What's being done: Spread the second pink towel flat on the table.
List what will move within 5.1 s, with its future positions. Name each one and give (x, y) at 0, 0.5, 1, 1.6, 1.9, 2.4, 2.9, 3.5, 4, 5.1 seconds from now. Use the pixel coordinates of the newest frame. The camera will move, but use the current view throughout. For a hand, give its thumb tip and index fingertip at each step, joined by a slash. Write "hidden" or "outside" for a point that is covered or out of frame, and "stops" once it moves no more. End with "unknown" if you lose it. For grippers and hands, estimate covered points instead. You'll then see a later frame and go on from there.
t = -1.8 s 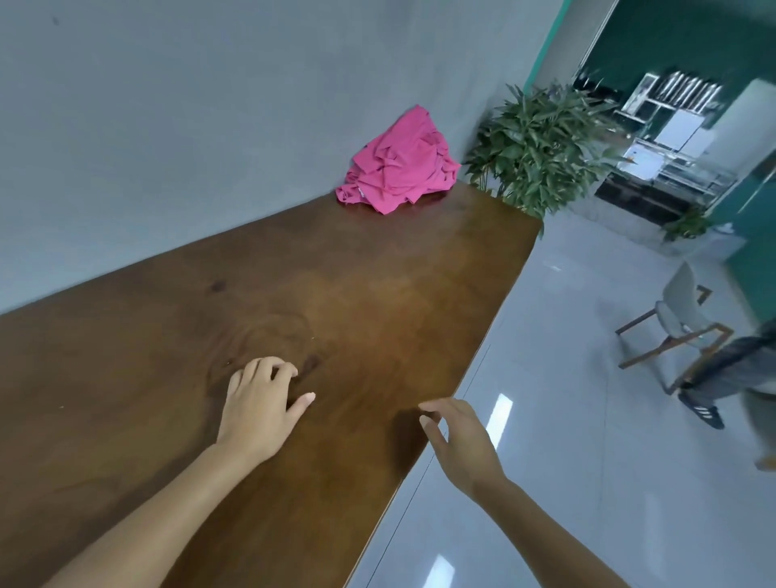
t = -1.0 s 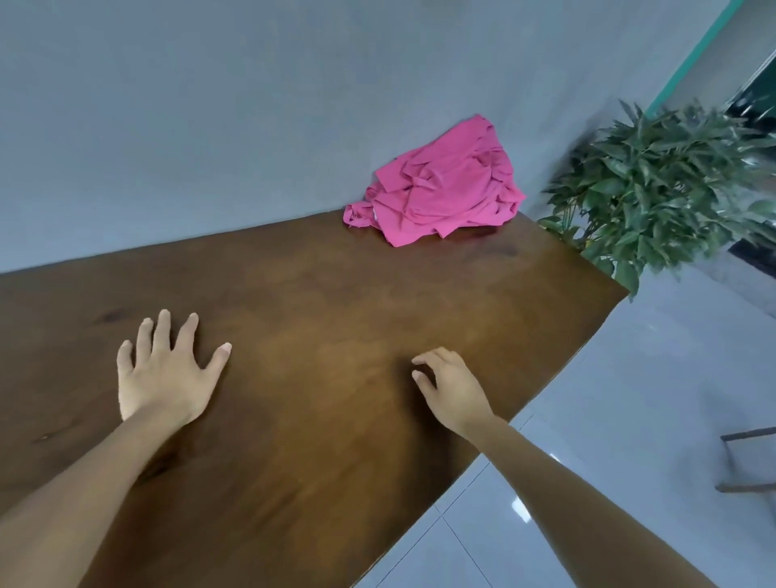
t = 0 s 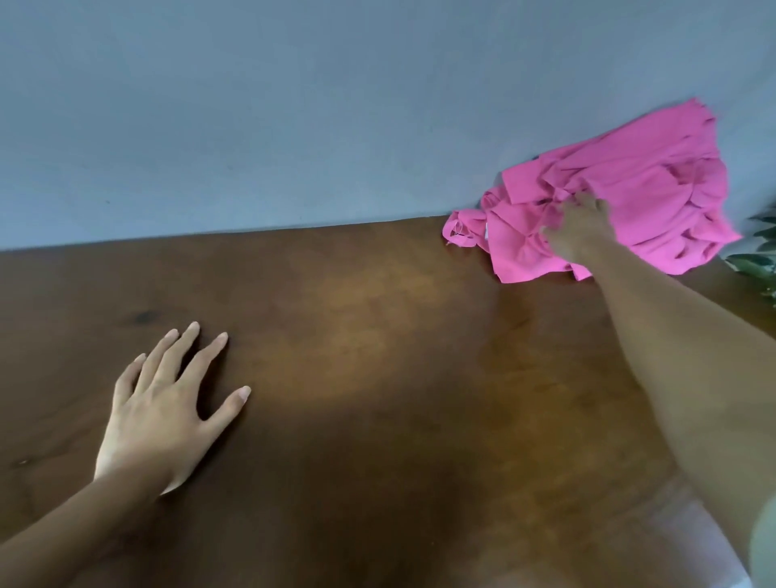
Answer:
pink towel: (624, 192) (618, 197) (633, 244) (595, 380) (606, 376) (606, 376) (626, 362) (528, 503) outside outside
left hand: (241, 384)/(218, 334) (240, 384)/(217, 335) (240, 386)/(215, 336) (229, 391)/(212, 339) (230, 392)/(213, 341) (386, 438)/(377, 409) (443, 514)/(433, 521) outside outside outside
right hand: (543, 227)/(561, 209) (541, 282)/(549, 277) (493, 444)/(500, 423) outside outside (528, 524)/(512, 483) (609, 431)/(602, 424) outside outside outside

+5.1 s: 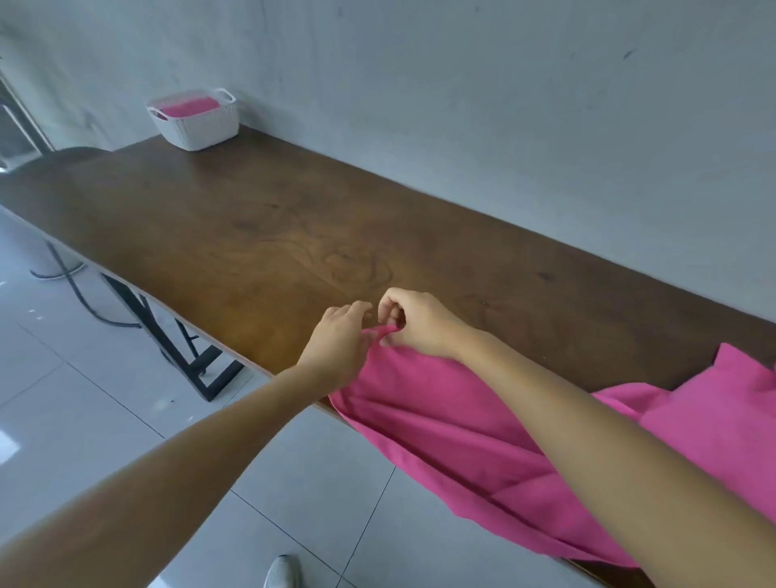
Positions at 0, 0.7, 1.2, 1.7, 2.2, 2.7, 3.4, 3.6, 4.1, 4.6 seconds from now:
pink towel: (533, 467) (517, 427) (380, 384) (357, 431) (300, 576) outside outside outside outside outside
left hand: (372, 332)/(371, 316) (328, 293)/(325, 307) (232, 261)/(234, 271) (295, 323)/(277, 334) (206, 551)/(143, 550) outside outside outside outside outside
right hand: (385, 342)/(383, 323) (431, 341)/(440, 327) (342, 298)/(382, 309) (291, 356)/(330, 368) outside outside outside outside outside outside

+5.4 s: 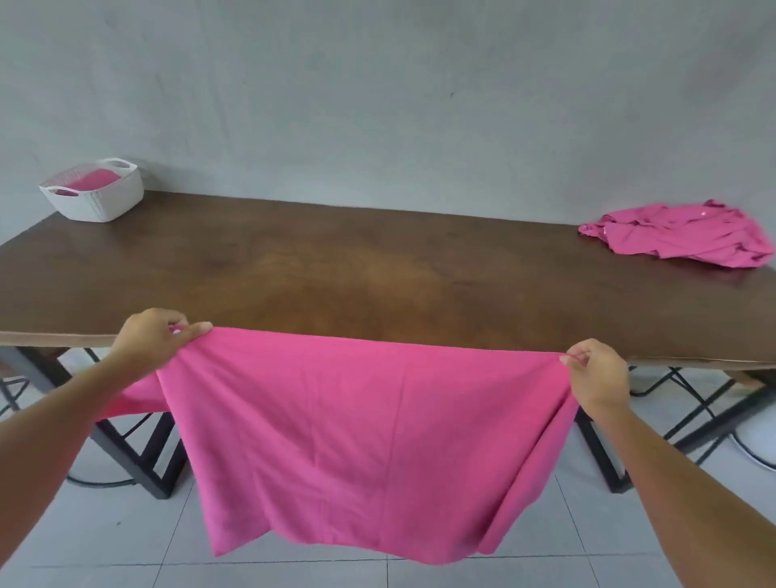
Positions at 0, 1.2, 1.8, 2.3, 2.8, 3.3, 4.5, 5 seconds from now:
pink towel: (364, 436) (368, 357) (382, 340) (371, 314) (371, 280) (376, 264) (377, 283) (377, 283)
left hand: (208, 327)/(180, 348) (253, 283)/(235, 293) (275, 266)/(264, 274) (284, 236)/(272, 236) (293, 208)/(279, 208) (302, 194)/(273, 193) (305, 256)/(300, 242) (290, 284)/(271, 277)
right hand: (565, 360)/(569, 362) (518, 299)/(531, 310) (508, 279)/(516, 287) (490, 252)/(497, 260) (473, 223)/(480, 230) (467, 211)/(475, 218) (423, 233)/(427, 242) (382, 266)/(384, 269)

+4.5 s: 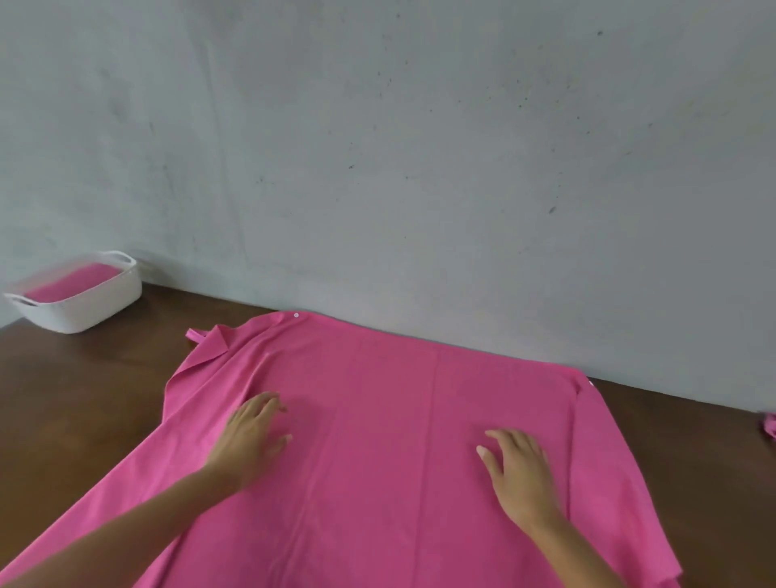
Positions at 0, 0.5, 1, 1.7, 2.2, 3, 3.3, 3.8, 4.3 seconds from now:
pink towel: (388, 467) (388, 467) (388, 467) (371, 527) (352, 513) (311, 525) (314, 523) (289, 521) (310, 522)
left hand: (285, 442)/(284, 415) (215, 552)/(203, 506) (161, 487)/(145, 444) (134, 423)/(145, 396) (105, 427)/(108, 387) outside outside outside outside
right hand: (481, 440)/(487, 437) (393, 527)/(403, 506) (273, 561)/(287, 519) (236, 558)/(259, 517) (238, 559)/(262, 519) (249, 556)/(264, 517) stops

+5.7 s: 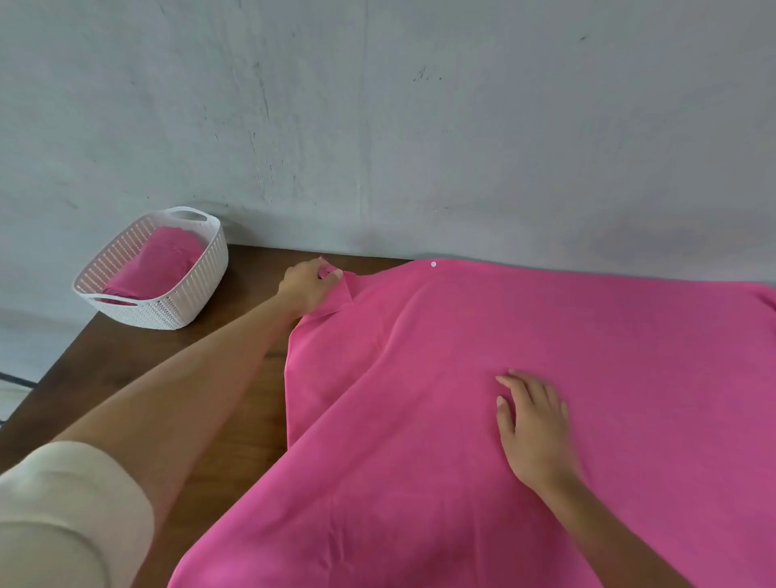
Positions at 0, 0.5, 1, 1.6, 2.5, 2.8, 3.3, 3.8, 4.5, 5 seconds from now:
pink towel: (546, 430) (543, 441) (542, 443) (514, 441) (505, 437) (511, 435) (511, 435) (511, 435) (511, 435) (590, 420)
left hand: (338, 270)/(335, 276) (376, 295)/(382, 294) (386, 309)/(355, 286) (344, 296)/(346, 279) (302, 264)/(307, 253) (328, 270)/(319, 263) (350, 274)/(334, 269) (528, 395)/(511, 387) outside outside
right hand: (507, 403)/(503, 382) (509, 400)/(505, 383) (509, 403)/(505, 383) (509, 403)/(505, 384) (511, 406)/(504, 385) (511, 406)/(504, 385) (508, 406)/(504, 388) (667, 517)/(658, 492) outside outside

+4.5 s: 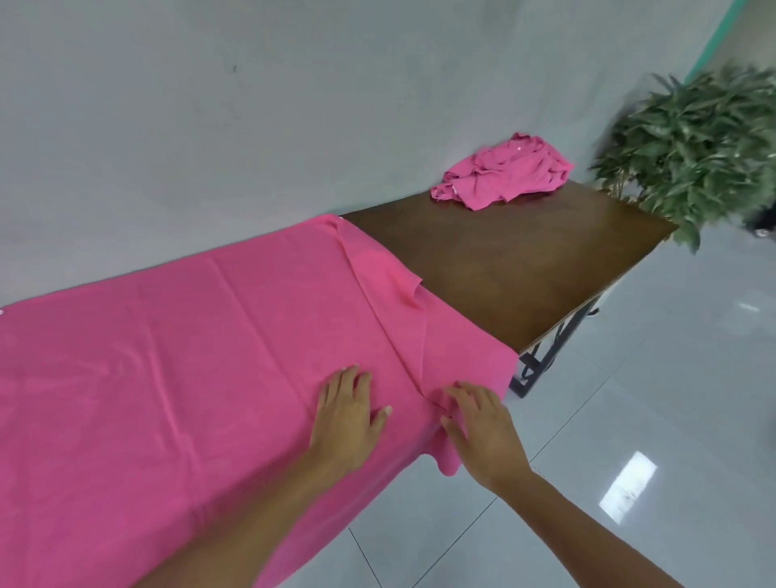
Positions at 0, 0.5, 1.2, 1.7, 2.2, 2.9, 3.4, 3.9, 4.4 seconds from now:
pink towel: (218, 388) (267, 366) (293, 353) (284, 363) (277, 378) (278, 382) (275, 379) (281, 378) (284, 376)
left hand: (387, 404)/(365, 377) (413, 391)/(384, 366) (410, 393)/(384, 366) (410, 390)/(385, 365) (441, 357)/(412, 346) stops
right hand: (446, 417)/(448, 393) (461, 408)/(460, 406) (466, 402)/(464, 399) (538, 338)/(531, 342) (533, 316)/(535, 325) (565, 341)/(548, 335) (560, 307)/(551, 306) (546, 334)/(547, 314) (557, 304)/(558, 291)

